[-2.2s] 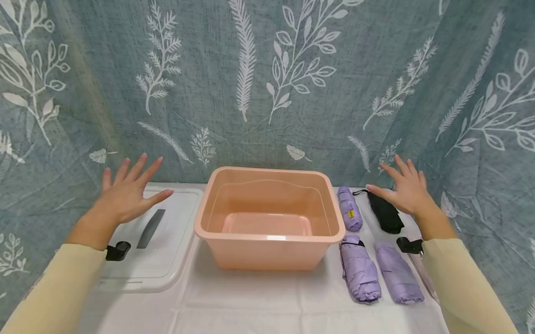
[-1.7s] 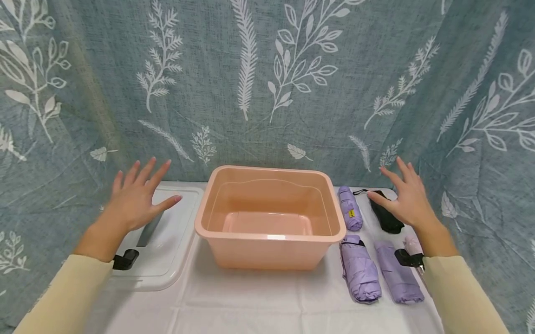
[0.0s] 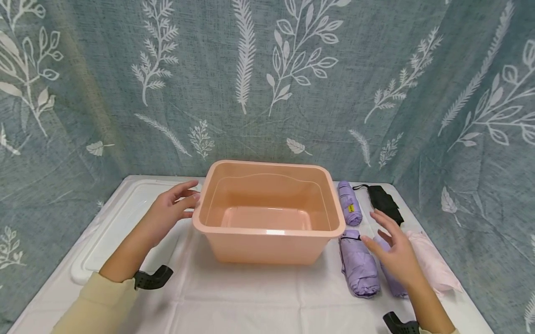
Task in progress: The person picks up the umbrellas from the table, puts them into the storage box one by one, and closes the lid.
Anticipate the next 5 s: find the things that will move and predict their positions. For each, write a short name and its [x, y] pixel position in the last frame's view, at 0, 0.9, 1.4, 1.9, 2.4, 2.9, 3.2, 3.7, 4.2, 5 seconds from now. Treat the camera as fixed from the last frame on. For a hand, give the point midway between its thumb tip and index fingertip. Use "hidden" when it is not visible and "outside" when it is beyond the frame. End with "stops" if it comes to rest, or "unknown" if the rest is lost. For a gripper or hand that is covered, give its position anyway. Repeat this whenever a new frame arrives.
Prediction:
right hand: [352, 223] [344, 244] [342, 247] [344, 249] [342, 251] [339, 250] [338, 250] [334, 249] [334, 249] [337, 241]

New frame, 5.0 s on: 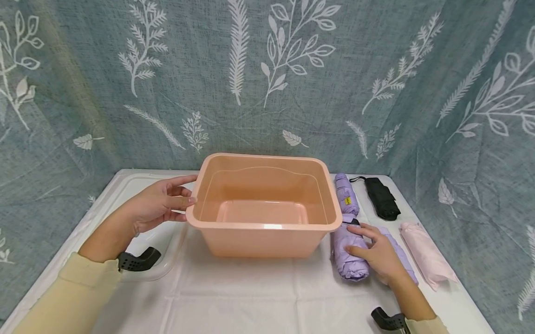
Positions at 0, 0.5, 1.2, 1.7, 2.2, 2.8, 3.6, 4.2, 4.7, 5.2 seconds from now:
purple folded umbrella with black strap: [349, 248] [356, 231] [355, 206] [350, 192] [322, 182] [296, 171] [261, 177] [245, 185] [239, 199] [231, 207]
right hand: [333, 235] [341, 218] [341, 196] [334, 182] [306, 173] [280, 162] [242, 168] [224, 179] [219, 197] [215, 208]

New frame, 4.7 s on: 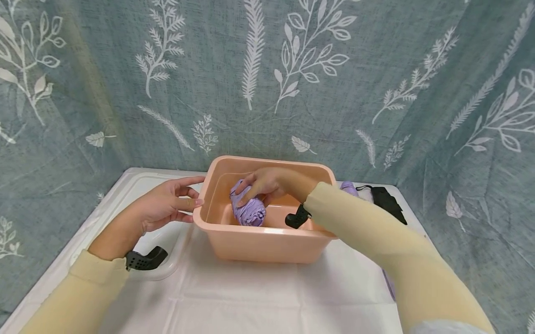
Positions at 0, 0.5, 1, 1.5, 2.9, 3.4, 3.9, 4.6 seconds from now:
purple folded umbrella with black strap: [247, 203] [239, 211] [237, 214] [238, 216] [232, 218] stops
right hand: [228, 200] [223, 210] [223, 216] [227, 218] [218, 215] [220, 211] [230, 194] [264, 181]

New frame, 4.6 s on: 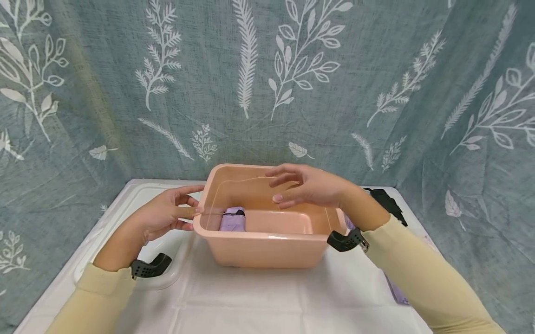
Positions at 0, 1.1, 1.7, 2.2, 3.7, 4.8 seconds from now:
right hand: [260, 186] [333, 193] [364, 209] [380, 229] [383, 261] [378, 265]

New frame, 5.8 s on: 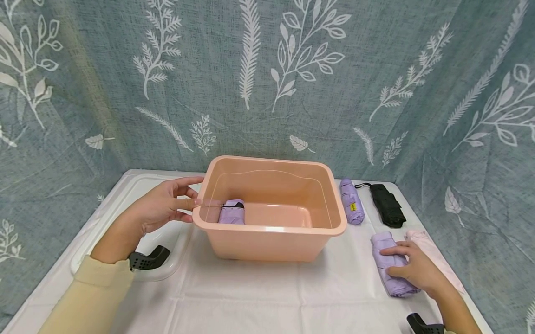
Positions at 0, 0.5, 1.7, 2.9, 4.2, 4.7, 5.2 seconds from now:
plain lavender folded umbrella: [393, 264] [390, 263] [376, 245] [372, 225] [362, 194] [345, 189] [326, 186]
right hand: [370, 260] [365, 259] [359, 238] [355, 221] [345, 192] [327, 186] [308, 183]

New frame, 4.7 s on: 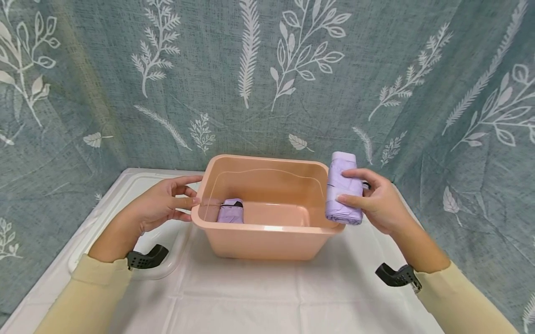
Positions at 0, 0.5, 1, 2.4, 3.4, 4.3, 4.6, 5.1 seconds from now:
plain lavender folded umbrella: [344, 188] [325, 186] [309, 176] [268, 195] [261, 209] [254, 214] stops
right hand: [326, 186] [307, 182] [290, 172] [248, 191] [241, 209] [242, 214] [242, 216] [238, 215]

